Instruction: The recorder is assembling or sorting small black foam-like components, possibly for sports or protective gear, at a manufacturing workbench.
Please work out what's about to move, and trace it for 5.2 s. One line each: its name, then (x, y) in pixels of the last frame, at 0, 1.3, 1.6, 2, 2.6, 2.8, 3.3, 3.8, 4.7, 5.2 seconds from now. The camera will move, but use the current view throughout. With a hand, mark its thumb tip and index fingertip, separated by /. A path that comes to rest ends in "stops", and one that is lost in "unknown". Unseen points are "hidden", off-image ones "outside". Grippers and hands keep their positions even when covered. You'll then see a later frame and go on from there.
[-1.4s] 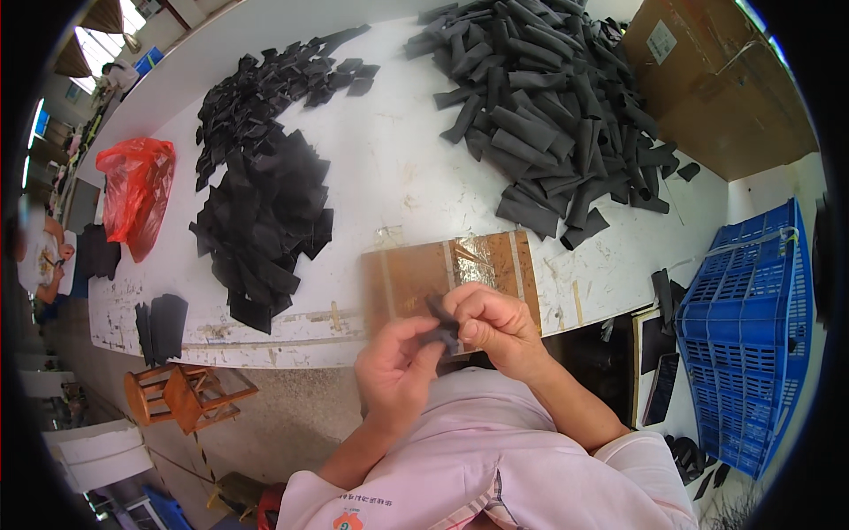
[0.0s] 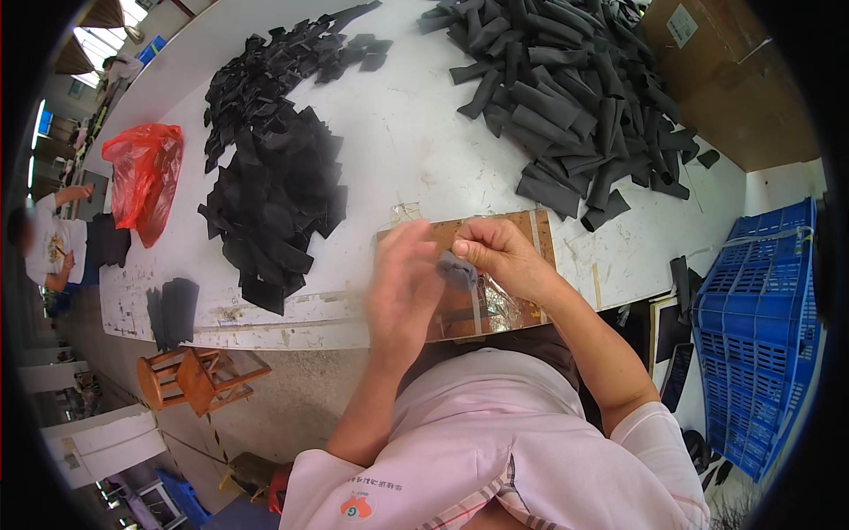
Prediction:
dark gray fabric sleeve: (456, 270) (440, 276) (456, 282) hidden hidden hidden hidden hidden hidden hidden
brown wooden stick: (459, 315) (459, 315) (459, 315) (459, 315) (471, 280) (471, 280) (474, 275) (476, 286) (463, 261) (463, 261)
bunch of black fabric pieces: hidden hidden hidden hidden (319, 182) (348, 183) (397, 265) (398, 274) stops
black fabric sleeve: hidden hidden hidden hidden hidden hidden (337, 128) (348, 125) (468, 324) (463, 325)
left hand: (433, 262)/(420, 235) (401, 273)/(415, 264) (426, 273)/(438, 265) (370, 208)/(346, 198) (317, 184)/(319, 175) (349, 200)/(355, 185) (421, 289)/(425, 273) (352, 147)/(341, 155) (433, 340)/(423, 325) (454, 322)/(456, 323)
right hand: (454, 247)/(457, 263) (461, 288)/(479, 281) (468, 293)/(483, 288) (499, 184)/(492, 180) (486, 253)/(492, 251) (486, 251)/(492, 252) (487, 248)/(494, 250) (485, 251)/(490, 252) (461, 329)/(464, 320) (479, 325)/(478, 312)

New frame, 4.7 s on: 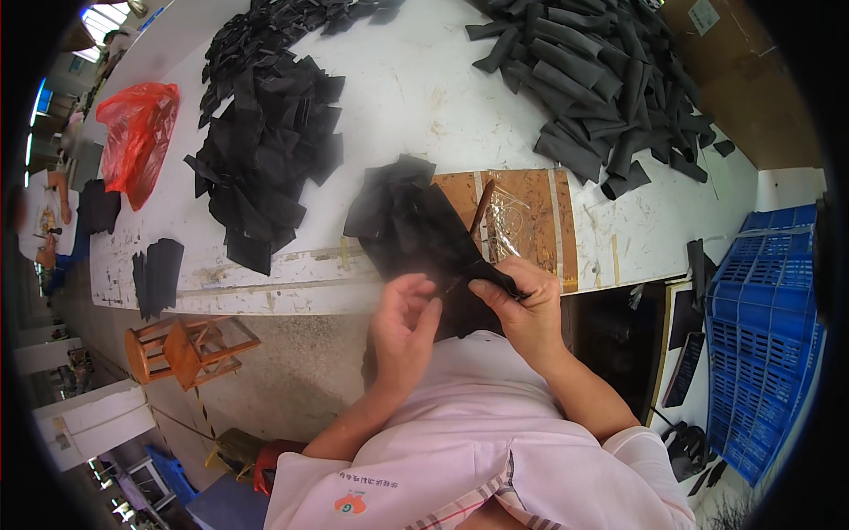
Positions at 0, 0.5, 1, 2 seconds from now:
black fabric sleeve: (486, 280) (479, 281) (470, 288) (480, 279)
left hand: (438, 305)/(427, 287) (464, 282)/(466, 285) (457, 287)/(450, 276) (457, 287)/(450, 257)
right hand: (472, 291)/(476, 281) (491, 289)/(492, 273) (481, 289)/(481, 277) (493, 279)/(496, 286)

